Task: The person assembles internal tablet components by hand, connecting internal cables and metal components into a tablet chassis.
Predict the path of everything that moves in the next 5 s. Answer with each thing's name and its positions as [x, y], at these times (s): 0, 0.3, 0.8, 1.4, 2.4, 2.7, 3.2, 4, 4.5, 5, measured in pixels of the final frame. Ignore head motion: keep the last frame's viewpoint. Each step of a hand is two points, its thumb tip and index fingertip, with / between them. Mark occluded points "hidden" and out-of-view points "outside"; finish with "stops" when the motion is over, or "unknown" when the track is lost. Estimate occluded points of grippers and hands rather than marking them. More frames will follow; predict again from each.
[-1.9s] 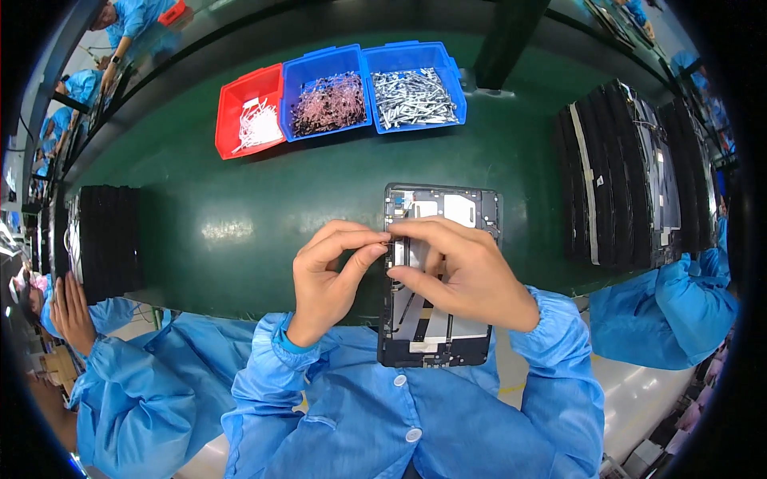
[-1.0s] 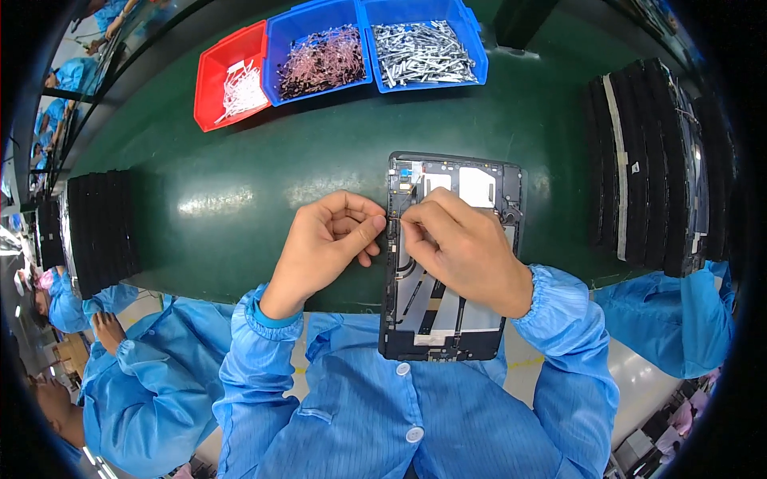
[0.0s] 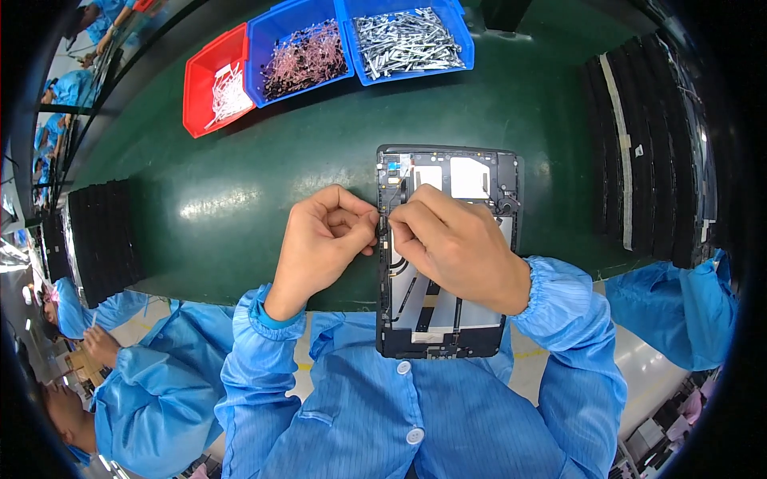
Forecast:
black tablet chassis with cables: [447, 251] [447, 251] [446, 253] [444, 261] [444, 261] [444, 261] [444, 261] [347, 206] [323, 179] [336, 177]
silver metal button strip: [413, 46] hidden hidden hidden [392, 190] [392, 214] [478, 200] [531, 243] [329, 360] [344, 377]
left hand: [373, 218]/[370, 215] [374, 219]/[368, 216] [386, 208]/[375, 199] [379, 200]/[366, 199] [381, 192]/[383, 188] [374, 198]/[383, 205] [249, 129]/[247, 124] [371, 287]/[364, 251] [369, 237]/[331, 200] [372, 244]/[326, 198]
right hand: [403, 230]/[406, 220] [406, 229]/[409, 222] [416, 221]/[423, 215] [402, 50]/[401, 47] [410, 196]/[409, 192] [408, 215]/[408, 205] [482, 203]/[487, 200] [539, 241]/[542, 234] [349, 331]/[361, 324] [359, 344]/[377, 344]

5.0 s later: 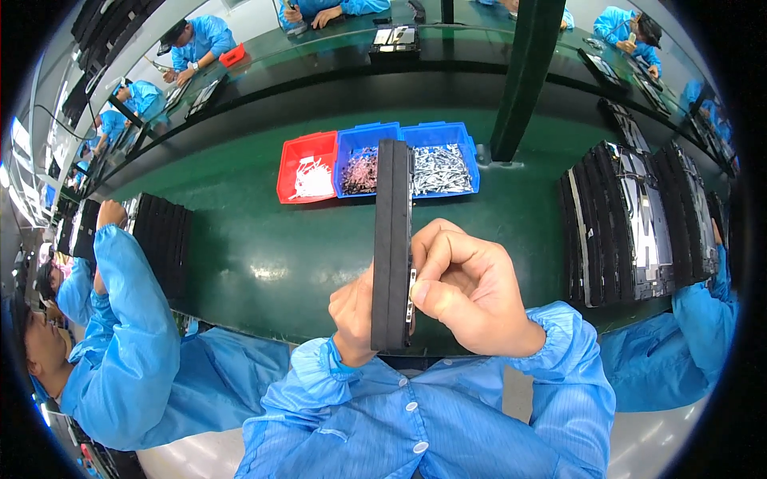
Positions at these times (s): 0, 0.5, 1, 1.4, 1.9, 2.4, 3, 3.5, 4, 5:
black tablet chassis with cables: [394, 245] [398, 248] [400, 247] [409, 250] [390, 246] [425, 314] [423, 313] [545, 291] [660, 218] [642, 202]
black tablet chassis with cables: [623, 123] [623, 123] [623, 123] [623, 123] [623, 123] [623, 123] [623, 123] [623, 123] [623, 123] [570, 115]
silver metal button strip: [411, 297] [416, 297] [417, 296] [430, 299] hidden hidden hidden hidden hidden hidden
left hand: [405, 293]/[387, 256] [404, 288]/[391, 253] [406, 287]/[391, 251] [415, 286]/[395, 245] [402, 309]/[399, 280] [413, 288]/[399, 256] [401, 274]/[427, 253] [429, 300]/[432, 269] [432, 306]/[437, 283] [426, 302]/[435, 284]
right hand: [413, 297]/[422, 295] [424, 293]/[432, 298] [423, 279]/[421, 277] [427, 286]/[431, 262] [490, 252]/[500, 200] [442, 343]/[427, 333] [437, 340]/[414, 344] [593, 298]/[610, 261] [688, 196]/[680, 189] [555, 132]/[567, 146]

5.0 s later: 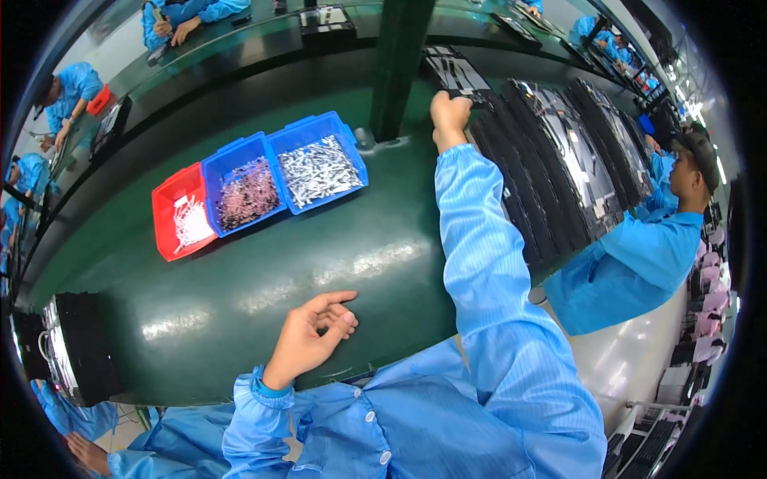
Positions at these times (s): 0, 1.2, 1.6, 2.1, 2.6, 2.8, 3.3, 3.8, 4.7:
black tablet chassis with cables: [455, 72] [466, 202] [407, 295] [374, 309] stops
small black component with pink tab: hidden hidden hidden [243, 189] [343, 314] [334, 317] [316, 287] stops
left hand: [349, 318]/[352, 295] [282, 263]/[275, 245] [262, 202]/[254, 196] [244, 195]/[239, 195] [341, 321]/[334, 312] [330, 325]/[324, 316] [299, 289]/[307, 285] [310, 294]/[308, 293] [309, 297]/[305, 296]
right hand: [441, 93]/[457, 104] [442, 260]/[452, 258] [406, 375]/[403, 368] [388, 430]/[390, 438] [352, 325]/[344, 309] [350, 323]/[348, 315] [332, 292]/[331, 285] stops

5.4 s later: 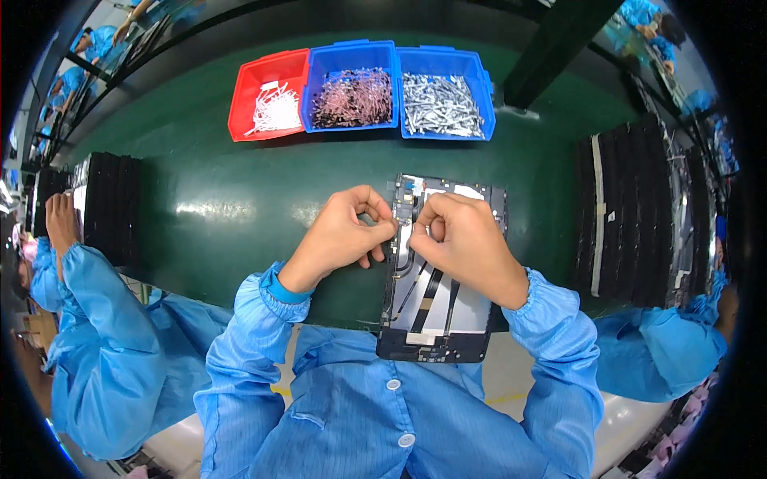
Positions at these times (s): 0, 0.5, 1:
left hand: [393, 225]/[386, 220] [400, 220]/[387, 218] [394, 201]/[392, 202]
right hand: [424, 227]/[431, 224] [448, 123]/[453, 122] [429, 213]/[431, 216]

